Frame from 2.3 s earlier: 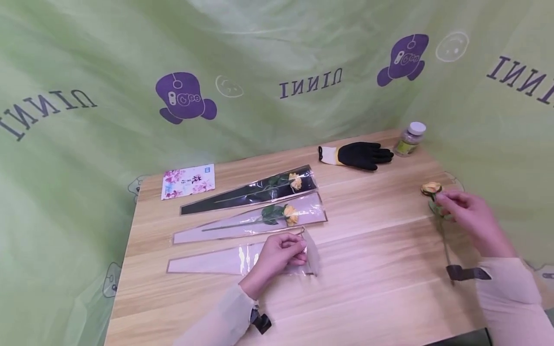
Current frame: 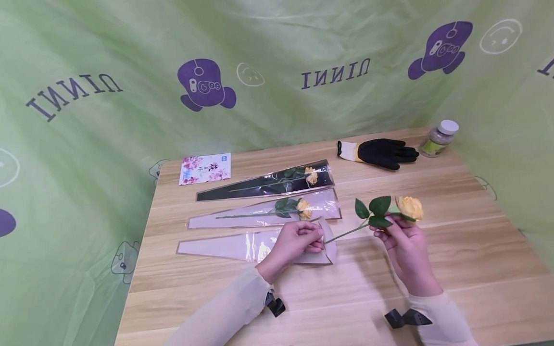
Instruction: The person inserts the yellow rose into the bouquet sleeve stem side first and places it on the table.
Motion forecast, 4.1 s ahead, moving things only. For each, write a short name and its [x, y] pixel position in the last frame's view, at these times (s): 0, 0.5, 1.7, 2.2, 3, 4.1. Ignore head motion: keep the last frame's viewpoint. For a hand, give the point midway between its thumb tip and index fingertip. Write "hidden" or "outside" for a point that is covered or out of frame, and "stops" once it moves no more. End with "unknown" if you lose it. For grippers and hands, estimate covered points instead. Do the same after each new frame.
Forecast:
yellow rose with green stem: [369, 222] [357, 228] [340, 232] [336, 234] [335, 234] [315, 237]
left hand: [324, 235] [326, 235] [328, 231] [331, 232] [332, 231] [335, 236]
right hand: [388, 219] [373, 226] [357, 235] [350, 234] [352, 231] [346, 236]

